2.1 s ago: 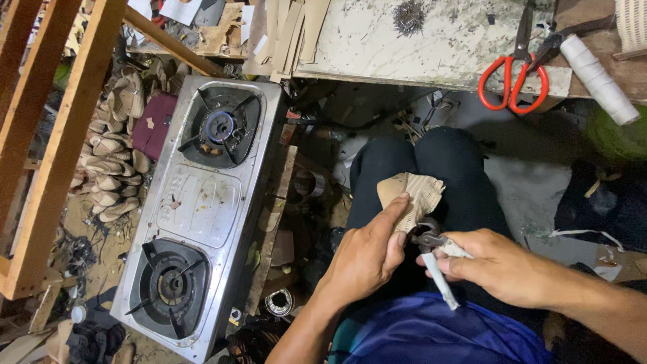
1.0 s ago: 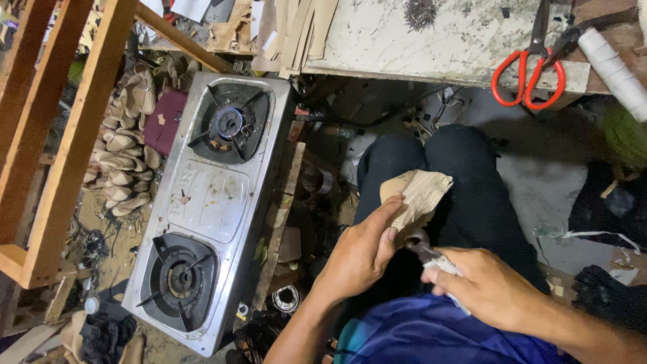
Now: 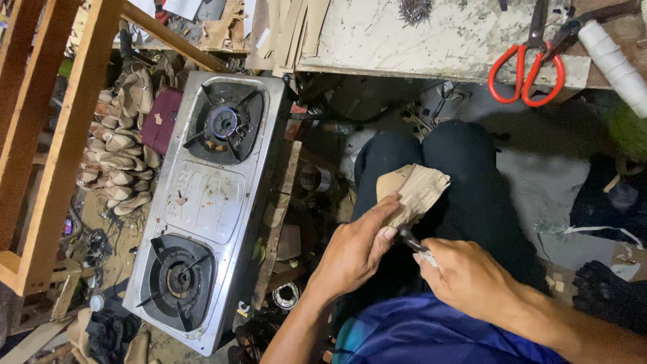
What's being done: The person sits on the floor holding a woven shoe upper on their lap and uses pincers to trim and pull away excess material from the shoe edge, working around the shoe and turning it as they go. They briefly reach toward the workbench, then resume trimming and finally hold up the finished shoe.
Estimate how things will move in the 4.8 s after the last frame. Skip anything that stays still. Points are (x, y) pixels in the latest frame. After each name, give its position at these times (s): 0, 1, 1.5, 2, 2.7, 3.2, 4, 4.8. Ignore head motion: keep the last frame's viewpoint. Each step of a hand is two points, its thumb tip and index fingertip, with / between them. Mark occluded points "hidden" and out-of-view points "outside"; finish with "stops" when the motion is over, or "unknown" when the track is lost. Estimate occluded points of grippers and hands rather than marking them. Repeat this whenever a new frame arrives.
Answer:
beige woven shoe on a last: (413, 192) (410, 192) (403, 190) (403, 190) (428, 208) stops
pincers with white-wrapped handles: (423, 253) (418, 253) (407, 232) (403, 232) (413, 265) stops
hammer with white-wrapped handle: (610, 59) (610, 59) (610, 59) (610, 59) (614, 46) (545, 181) (473, 154) (491, 151)
left hand: (390, 231)/(394, 204) (385, 232)/(387, 202) (371, 211)/(369, 186) (362, 208)/(365, 183) (399, 134)/(432, 143) (416, 127)/(446, 145) (409, 122)/(450, 139) (408, 119)/(452, 135)
right hand: (421, 260)/(429, 258) (409, 261)/(418, 268) (394, 243)/(405, 247) (400, 240)/(400, 235) (603, 77)/(624, 54) (497, 187)/(508, 174) (470, 171)/(480, 149) (492, 172)/(511, 157)

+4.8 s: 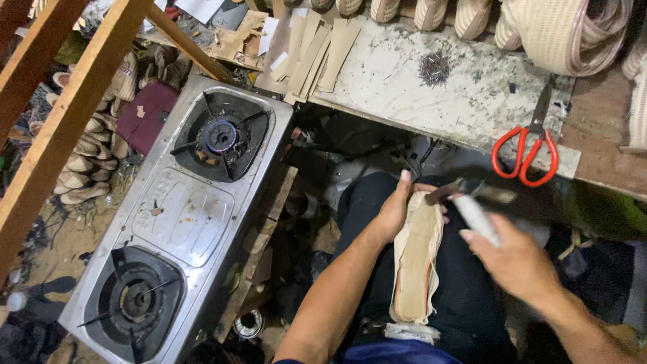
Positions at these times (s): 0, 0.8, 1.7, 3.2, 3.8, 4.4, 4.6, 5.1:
beige woven shoe on a last: (416, 258) (425, 226) (423, 223) (399, 202) (430, 228) (397, 256) (397, 261) (404, 281)
hammer with white-wrapped handle: (476, 217) hidden hidden hidden hidden (577, 150) stops
left hand: (404, 171)/(441, 193) (415, 147)/(448, 168) (418, 148)/(449, 166) (363, 144)/(391, 148) (375, 157)/(398, 142) (350, 185)/(390, 190) (352, 187)/(390, 196) (360, 194)/(399, 197)
right hand: (473, 236)/(490, 224) (428, 169)/(437, 151) (399, 222)/(403, 204) (438, 259)/(441, 229) (436, 271)/(442, 227) (411, 322)/(427, 287) (407, 329)/(424, 291) (420, 343)/(431, 324)

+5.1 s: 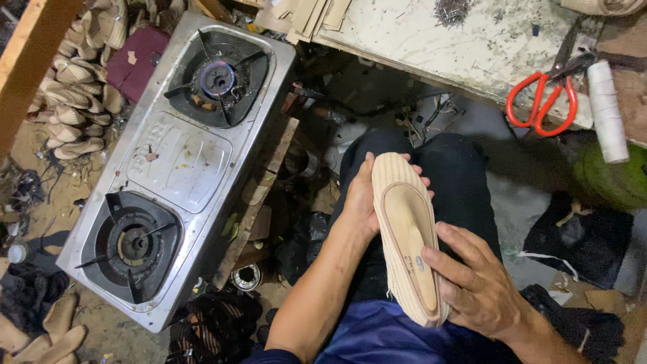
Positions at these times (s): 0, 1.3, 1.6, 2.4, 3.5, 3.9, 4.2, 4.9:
beige woven shoe on a last: (407, 238) (431, 259) (438, 256) (426, 250) (434, 262) (466, 254) (467, 298) (431, 246)
pincers with white-wrapped handles: (478, 314) (478, 314) (478, 314) (487, 295) (472, 253) (503, 294) (539, 353) (450, 282)
left hand: (365, 150)/(406, 154) (439, 247)/(446, 187) (448, 244)/(455, 188) (432, 230)/(438, 181) (443, 241)/(454, 191) (454, 294)/(452, 202) (452, 319)/(467, 244) (426, 261)/(440, 217)
right hand: (420, 298)/(436, 274) (456, 229)/(458, 210) (464, 207)/(474, 200) (494, 317)/(505, 279) (456, 253)/(466, 260) (490, 302)/(496, 292) (503, 332)/(512, 322) (439, 290)/(443, 278)

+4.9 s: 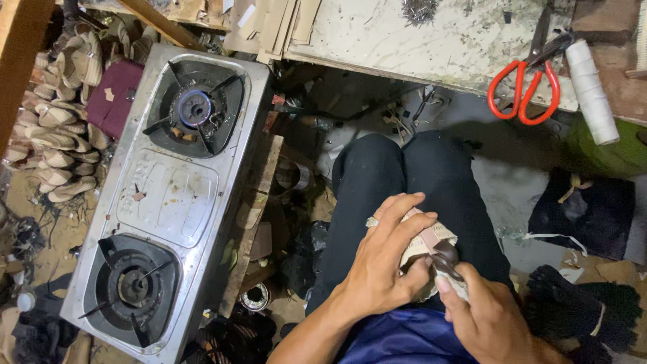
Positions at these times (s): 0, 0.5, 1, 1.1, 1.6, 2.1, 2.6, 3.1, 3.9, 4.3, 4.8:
beige woven shoe on a last: (425, 248) (423, 266) (414, 262) (411, 260) (408, 252) (463, 301) (409, 194) (129, 59) (144, 80) (351, 165) (392, 171)
pincers with white-wrapped handles: (452, 277) (454, 275) (446, 260) (434, 254) (442, 250) (533, 256) (490, 239) (478, 210) (477, 211) (432, 232) (415, 216)
left hand: (422, 263)/(429, 217) (420, 253)/(429, 217) (413, 222)/(416, 211) (411, 215)/(417, 207) (401, 198)/(405, 193) (425, 283)/(441, 247) (377, 259)/(392, 205) (175, 105)/(130, 93) (177, 128)/(134, 112) (324, 217)/(317, 179) (367, 214)/(368, 176)
right hand: (441, 287)/(444, 273) (450, 291)/(460, 276) (440, 270)/(446, 266) (430, 261)/(442, 258) (447, 260)/(458, 259) (518, 257)/(499, 265) (489, 237)/(474, 241) (460, 212)/(457, 219) (458, 214)/(458, 220) (415, 241)/(409, 225) (393, 214)/(387, 201)

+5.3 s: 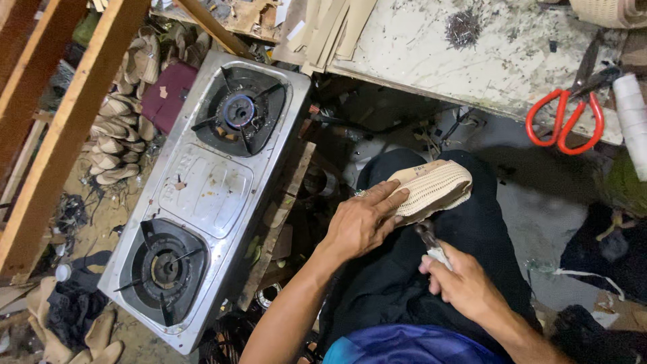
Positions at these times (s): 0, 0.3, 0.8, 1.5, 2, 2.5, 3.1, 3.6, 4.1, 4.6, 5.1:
beige woven shoe on a last: (425, 191) (430, 195) (430, 197) (436, 196) (443, 195) (447, 197) (446, 192) (433, 202) (434, 205) (443, 202) (439, 202)
pincers with white-wrapped handles: (434, 250) (430, 248) (425, 241) (443, 239) (454, 226) (470, 223) (457, 226) (421, 261) (431, 256) (438, 255) (463, 256)
left hand: (395, 222)/(406, 192) (403, 230)/(410, 197) (394, 232)/(410, 198) (415, 219)/(434, 196) (438, 212)/(447, 183) (428, 212)/(444, 176) (427, 214)/(445, 174) (392, 225)/(399, 201) (394, 236)/(403, 211) (415, 224)/(429, 196) (406, 225)/(424, 189)
right hand: (425, 257)/(422, 253) (427, 255)/(424, 232) (435, 257)/(430, 230) (446, 254)/(444, 229) (467, 246)/(473, 235) (466, 228)/(476, 221) (458, 233)/(468, 235) (426, 270)/(414, 255) (432, 268)/(428, 250) (442, 270)/(444, 263) (442, 252)/(450, 246)

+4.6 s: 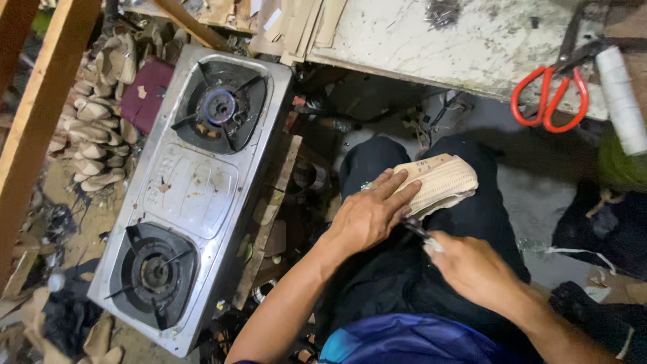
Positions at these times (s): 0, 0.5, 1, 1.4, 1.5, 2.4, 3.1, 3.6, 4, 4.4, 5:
pincers with white-wrapped handles: (429, 240) (453, 239) (450, 217) (473, 205) (469, 205) (431, 239) (439, 253) (431, 252) (438, 254) (458, 210) (501, 89)
left hand: (403, 210)/(417, 180) (395, 211)/(412, 174) (396, 209)/(412, 171) (395, 205)/(411, 168) (397, 206)/(412, 169) (382, 190)/(369, 168) (402, 222)/(397, 198) (397, 219)/(392, 199) (401, 226)/(395, 203) (384, 214)/(386, 195) (396, 216)/(407, 181)
right hand: (433, 254)/(435, 247) (433, 236)/(440, 230) (447, 228)/(454, 217) (471, 210)/(481, 203) (466, 213)/(478, 212) (430, 244)/(419, 237) (446, 252)/(422, 247) (433, 255)/(409, 242) (435, 255)/(414, 245) (450, 221)/(455, 216) (496, 110)/(498, 106)

